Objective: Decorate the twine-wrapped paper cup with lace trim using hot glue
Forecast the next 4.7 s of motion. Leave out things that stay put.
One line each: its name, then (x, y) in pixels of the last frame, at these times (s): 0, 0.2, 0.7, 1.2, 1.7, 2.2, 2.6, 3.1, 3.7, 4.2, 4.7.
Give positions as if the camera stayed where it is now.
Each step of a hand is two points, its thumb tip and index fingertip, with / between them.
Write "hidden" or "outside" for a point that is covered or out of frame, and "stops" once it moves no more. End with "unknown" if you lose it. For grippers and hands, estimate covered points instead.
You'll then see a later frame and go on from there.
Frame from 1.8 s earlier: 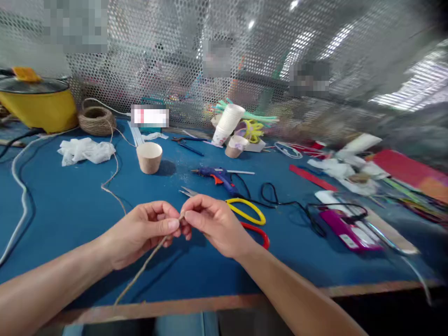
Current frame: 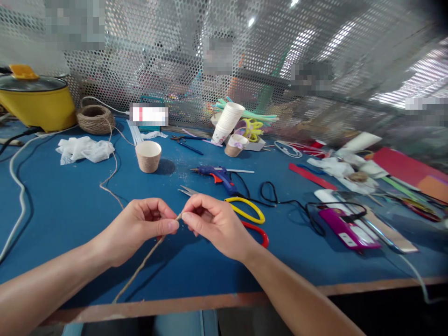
short piece of jute twine: (154, 249) (155, 250) (153, 250) (151, 252) (152, 245) (176, 217) (176, 215) (176, 218) (176, 214) (176, 210) (180, 212)
left hand: (185, 226)/(172, 225) (185, 226)/(172, 225) (186, 224)/(171, 225) (183, 223)/(171, 226) (187, 219)/(176, 221) (183, 218)/(172, 236) (176, 219)/(171, 232) (187, 217)/(178, 232) (187, 213)/(173, 229) (190, 211)/(173, 224) (194, 212)/(177, 222)
right hand: (181, 214)/(187, 220) (182, 214)/(187, 218) (182, 213)/(187, 219) (179, 214)/(184, 219) (182, 212)/(187, 218) (185, 204)/(184, 207) (183, 202)/(182, 208) (185, 203)/(182, 207) (187, 202)/(180, 204) (189, 203)/(177, 201) (185, 198)/(187, 204)

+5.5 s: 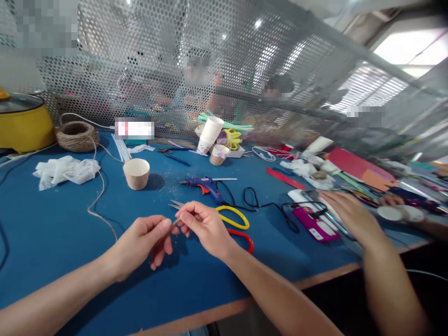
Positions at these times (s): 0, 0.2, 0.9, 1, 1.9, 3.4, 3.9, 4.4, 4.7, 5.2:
short piece of jute twine: (173, 224) (173, 226) (173, 230) (172, 227) (167, 220) (167, 217) (169, 218) (171, 221) (170, 217) (172, 211)
left hand: (179, 218)/(172, 238) (178, 224)/(171, 240) (168, 231)/(165, 247) (164, 229)/(165, 242) (158, 223)/(159, 229) (155, 218)/(153, 223) (157, 222)/(160, 228) (160, 224)/(161, 232) (159, 223)/(159, 229) (160, 222)/(158, 228)
right hand: (177, 212)/(177, 218) (176, 215)/(176, 221) (177, 218)/(188, 232) (180, 216)/(188, 229) (192, 197)/(178, 215) (188, 202)/(179, 211) (179, 207)/(185, 216) (180, 207)/(191, 222) (191, 196)/(185, 213) (189, 202)/(188, 199)

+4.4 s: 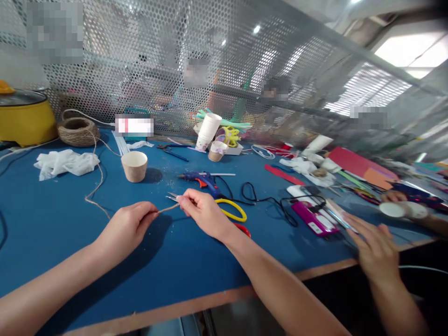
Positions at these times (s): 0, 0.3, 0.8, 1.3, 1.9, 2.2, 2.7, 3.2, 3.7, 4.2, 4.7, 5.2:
short piece of jute twine: (168, 209) (167, 204) (169, 199) (189, 206) (185, 246) (183, 243) (188, 232) (189, 233) (187, 230) (185, 228) (186, 230) (181, 225)
left hand: (157, 211)/(158, 220) (155, 210)/(156, 218) (156, 208)/(155, 215) (122, 215)/(114, 221) (167, 214)/(166, 213) (163, 210)/(163, 215) (154, 209)/(157, 212) (157, 215)/(156, 216) (156, 210)/(156, 217) (156, 211)/(159, 219) (157, 210)/(166, 205) (155, 208)/(158, 205)
right hand: (177, 195)/(188, 210) (187, 182)/(182, 201) (185, 190)/(184, 188) (191, 180)/(189, 197) (162, 221)/(165, 240) (163, 219)/(163, 233) (169, 210)/(163, 230) (165, 221)/(165, 231) (169, 213)/(168, 224) (169, 210)/(170, 222) (170, 210)/(166, 222) (171, 213)/(170, 225)

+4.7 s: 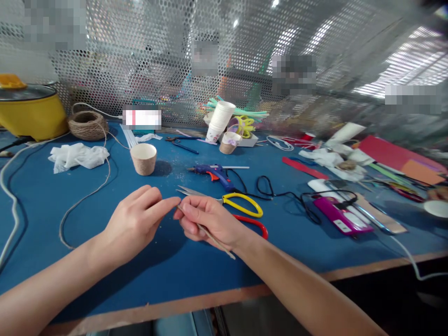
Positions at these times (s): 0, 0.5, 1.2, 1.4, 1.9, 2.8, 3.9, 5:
short piece of jute twine: (199, 227) (194, 221) (187, 208) (188, 208) (182, 207) (180, 196) (177, 188) (183, 208)
left hand: (168, 205)/(178, 200) (166, 203)/(169, 200) (168, 205)/(169, 208) (165, 204)/(167, 208) (163, 202)/(164, 205) (165, 203)/(163, 210) (167, 200)/(162, 208) (166, 218)/(165, 232)
right hand: (182, 205)/(178, 218) (183, 209)/(182, 221) (184, 203)/(185, 216) (187, 195)/(180, 214) (187, 211)/(184, 223) (188, 200)/(184, 212) (189, 205)/(187, 207) (209, 209)/(193, 221)

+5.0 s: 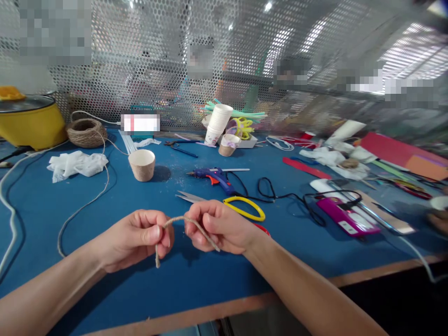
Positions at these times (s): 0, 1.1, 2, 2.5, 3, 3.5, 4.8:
short piece of jute twine: (181, 217) (194, 176) (189, 190) (187, 192) (178, 205) (181, 211) (184, 227)
left hand: (164, 229)/(163, 243) (178, 227)/(165, 208) (174, 226)/(179, 231) (175, 227)/(178, 231) (168, 215)/(167, 224) (162, 218)/(170, 228) (170, 235)/(168, 249)
right hand: (207, 218)/(191, 231) (194, 197)/(192, 203) (182, 211)/(182, 223) (182, 214)/(183, 229) (190, 221)/(193, 239) (196, 216)/(191, 225) (195, 228)/(192, 237)

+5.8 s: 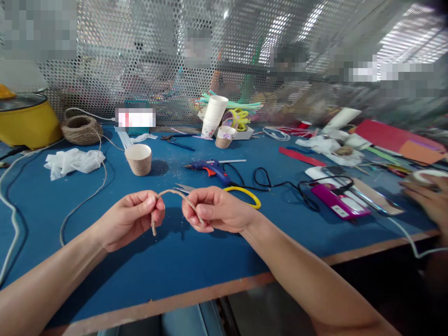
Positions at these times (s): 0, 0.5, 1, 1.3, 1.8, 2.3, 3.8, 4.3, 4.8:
short piece of jute twine: (173, 190) (172, 191) (168, 186) (168, 179) (174, 189) (175, 190) (151, 144) (156, 162) (156, 164)
twine-wrapped paper cup: (139, 160) (139, 160) (139, 160) (139, 160) (139, 160) (139, 160) (146, 171) (158, 184) (160, 186)
left hand: (159, 197)/(158, 212) (161, 200)/(162, 214) (150, 191)/(158, 206) (148, 210)/(156, 203) (163, 218)/(160, 218) (161, 214)/(162, 216) (150, 182)/(138, 150) (158, 199)/(153, 159) (161, 202)/(155, 162)
right hand: (198, 213)/(190, 217) (191, 214)/(188, 214) (187, 211)/(185, 212) (188, 200)/(182, 202) (165, 191)/(170, 198) (162, 191)/(171, 207) (158, 148)/(141, 142) (165, 164)/(150, 158) (163, 165)/(148, 162)

